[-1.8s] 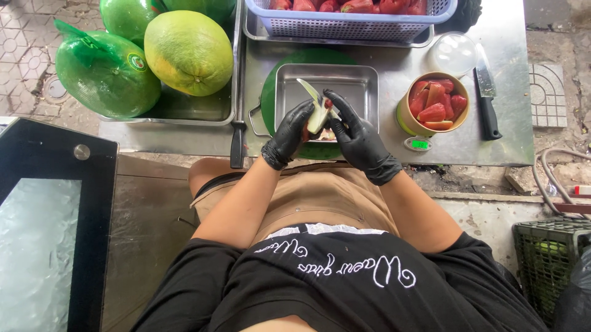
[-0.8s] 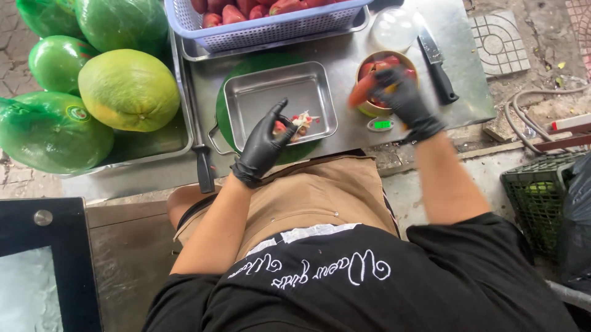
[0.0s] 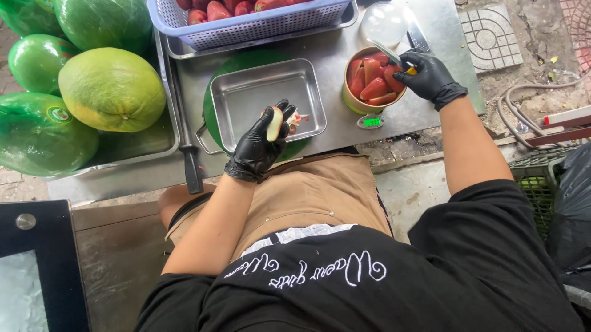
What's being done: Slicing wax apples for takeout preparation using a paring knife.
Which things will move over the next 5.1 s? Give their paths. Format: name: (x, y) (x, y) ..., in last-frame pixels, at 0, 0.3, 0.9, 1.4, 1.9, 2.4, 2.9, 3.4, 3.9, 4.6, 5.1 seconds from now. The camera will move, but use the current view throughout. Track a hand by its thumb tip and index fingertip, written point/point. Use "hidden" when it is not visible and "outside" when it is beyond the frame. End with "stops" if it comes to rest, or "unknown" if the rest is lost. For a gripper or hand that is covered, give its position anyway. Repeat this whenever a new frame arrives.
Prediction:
yellow-handled paring knife: (399, 61) (401, 53) (292, 132) (289, 111) (315, 113) (414, 66) (397, 39) (399, 44) (396, 55) stops
wax apple wedge: (274, 124) (275, 124) (279, 116) (285, 125) (277, 120) (375, 63) (382, 63) (383, 63) hidden hidden hidden
left hand: (268, 111)/(283, 103) (260, 107)/(275, 101) (267, 114)/(280, 95) (275, 117)/(287, 109) (285, 124)/(266, 88) (293, 132)/(277, 95) (295, 127)/(288, 98) (317, 109)/(317, 83) (365, 84)/(361, 69) (363, 86)/(367, 68) (363, 80)/(363, 59)
right hand: (396, 76)/(398, 61) (392, 63)/(392, 50) (304, 141)/(291, 111) (297, 123)/(288, 105) (301, 115)/(305, 84) (387, 57)/(387, 48) (386, 58)/(392, 46) (384, 64)/(390, 48) (385, 80)/(386, 58) (383, 73)/(385, 54) (384, 74)/(388, 54)

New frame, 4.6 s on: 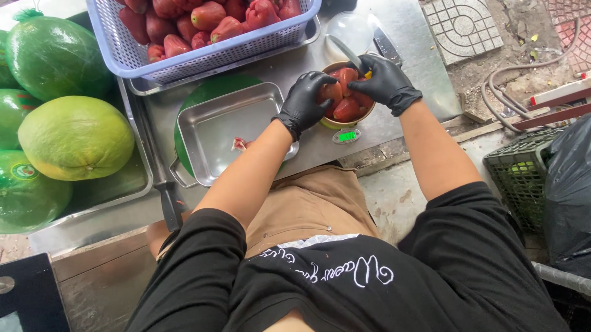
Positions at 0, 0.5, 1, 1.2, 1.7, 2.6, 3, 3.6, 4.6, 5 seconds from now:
yellow-handled paring knife: (358, 64) (358, 66) (356, 94) (392, 77) (410, 81) (379, 101) (386, 92) (425, 23) (349, 1) (403, 22)
paper bowl full of wax apple slices: (346, 95) (346, 95) (346, 95) (346, 95) (346, 95) (346, 95) (346, 93) (381, 11) outside outside
left hand: (331, 103)/(332, 84) (330, 97)/(327, 76) (335, 81)/(327, 78) (331, 82)/(324, 78) (253, 82)/(253, 74) (197, 143)/(195, 131) (203, 148)/(202, 135) (198, 151)/(196, 140) (198, 140)/(195, 129) (192, 141)/(190, 129)
right hand: (350, 87)/(351, 66) (351, 89)/(353, 68) (343, 111)/(361, 103) (375, 89)/(383, 86) (398, 90)/(413, 68) (361, 105)/(374, 88) (378, 90)/(376, 101) (417, 19)/(414, 34) outside (384, 35)/(402, 30)

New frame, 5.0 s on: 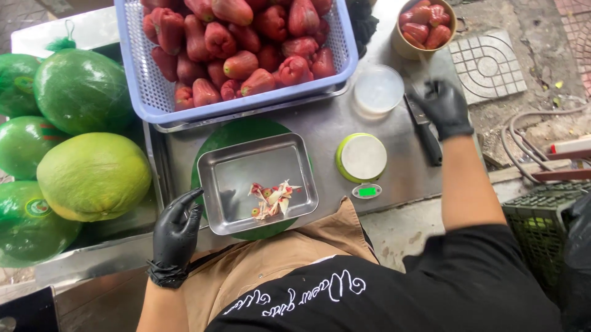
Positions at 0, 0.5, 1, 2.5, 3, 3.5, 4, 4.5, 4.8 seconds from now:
yellow-handled paring knife: (429, 85) (429, 170) (266, 137) hidden (384, 201) (302, 221) (277, 214) (289, 206) (264, 268)
brown paper bowl: hidden hidden hidden hidden (380, 173) (364, 216) stops
large black-handled knife: (422, 124) (402, 160) (220, 147) stops
red wax apple: hidden hidden hidden hidden hidden (258, 197) (238, 221) (215, 248) (220, 246)
left hand: (201, 208)/(200, 192) (194, 223)/(190, 207) (213, 216)/(195, 196) (201, 156)/(195, 130) (325, 86)/(313, 68) (241, 212)/(247, 177) (232, 240)/(223, 204) (235, 254)/(197, 226) (240, 243)/(211, 230)
right hand: (408, 96)/(426, 92) (410, 188)/(425, 177) (261, 152)/(265, 138) unknown

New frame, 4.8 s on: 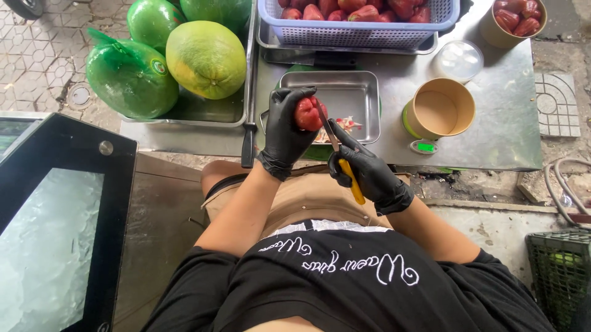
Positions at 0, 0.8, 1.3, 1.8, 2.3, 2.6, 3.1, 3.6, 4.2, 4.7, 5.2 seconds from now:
yellow-handled paring knife: (336, 148) (331, 138) (339, 135) (345, 132) (351, 130) (351, 124) (329, 145) (322, 121) (336, 125) (331, 130) (326, 142)
red wax apple: (310, 113) (315, 113) (324, 116) (323, 122) (302, 118) (296, 110) (295, 98) (314, 107) (340, 102) (335, 108) (305, 110)
wax apple wedge: hidden hidden hidden hidden hidden hidden hidden hidden (311, 122) (308, 114) (299, 135)
wax apple half: hidden hidden hidden hidden (359, 103) (346, 92) stops
left hand: (324, 120)/(313, 90) (326, 128)/(306, 80) (342, 129)/(316, 94) (338, 131)/(326, 104) (280, 101)/(309, 104) (259, 91)/(290, 85) (274, 76)/(291, 73) (285, 85)/(310, 82) (310, 111)/(320, 97) (320, 113)/(322, 99) (289, 96)/(307, 91)
right hand: (342, 147)/(328, 121) (333, 133)/(321, 118) (342, 146)/(347, 117) (340, 140)/(338, 122) (354, 116)/(346, 127) (355, 112)/(337, 109) (331, 147)/(321, 120) (322, 129)/(326, 103) (341, 120)/(330, 117) (339, 123)/(326, 130) (330, 148)/(326, 119)

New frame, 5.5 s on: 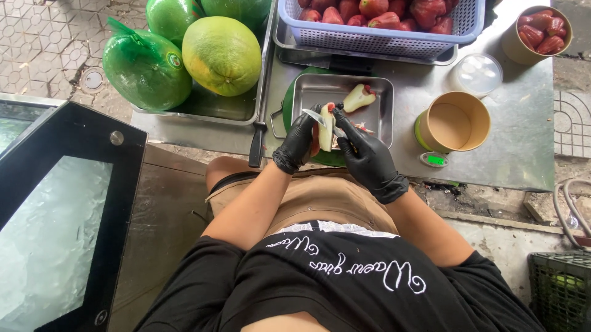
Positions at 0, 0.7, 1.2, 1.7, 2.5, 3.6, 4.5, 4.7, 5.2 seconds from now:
yellow-handled paring knife: (337, 131) (362, 152) (369, 147) (475, 100) (455, 96) (361, 148) (465, 109) (463, 99) (462, 100)
red wax apple: (326, 126) (327, 124) (334, 126) (445, 107) (434, 106) (441, 103) stops
wax apple wedge: (315, 140) (313, 136) (320, 140) (321, 141) (331, 127) (313, 126) (439, 114) (439, 113) (445, 114)
left hand: (315, 106)/(330, 109) (317, 108)/(329, 109) (324, 112)/(333, 111) (313, 120)/(326, 118) (326, 115)/(335, 104) (301, 108)/(314, 98) (304, 106)/(321, 98) (301, 105)/(320, 98) (352, 96)/(344, 78)
right hand: (340, 141)/(337, 114) (367, 143)/(354, 148) (364, 137)/(359, 136) (453, 107)/(454, 102) (429, 109)/(457, 76) (356, 133)/(349, 137) (452, 113)/(455, 108) (445, 113)/(460, 98) (437, 121)/(467, 80)

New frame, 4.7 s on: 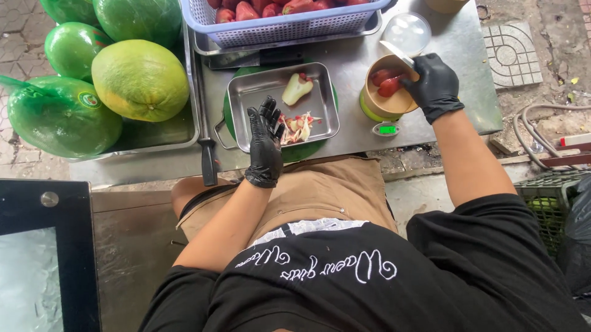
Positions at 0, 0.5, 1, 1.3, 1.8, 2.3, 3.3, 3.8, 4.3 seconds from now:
yellow-handled paring knife: (412, 64) (411, 66) (367, 107) (318, 143) (304, 134) (307, 134) (316, 136) (303, 112) (332, 107)
wax apple half: (297, 89) (298, 87) (304, 87) (286, 93) (276, 96) (298, 108) (272, 107) (287, 124) (271, 103)
left hand: (250, 112)/(270, 98) (301, 89)/(289, 72) (314, 96)/(302, 80) (270, 75)/(287, 70) (259, 80)/(276, 72) (277, 91)/(293, 88) (262, 96)/(278, 82) (280, 103)/(299, 95) (265, 94)/(277, 91)
right hand: (399, 81)/(410, 63) (392, 93)/(410, 45) (365, 120)/(369, 91) (319, 141)/(310, 113) (308, 141)/(302, 113) (309, 122)/(312, 90) (321, 145)/(312, 111) (311, 126)/(300, 104) (334, 120)/(321, 105)

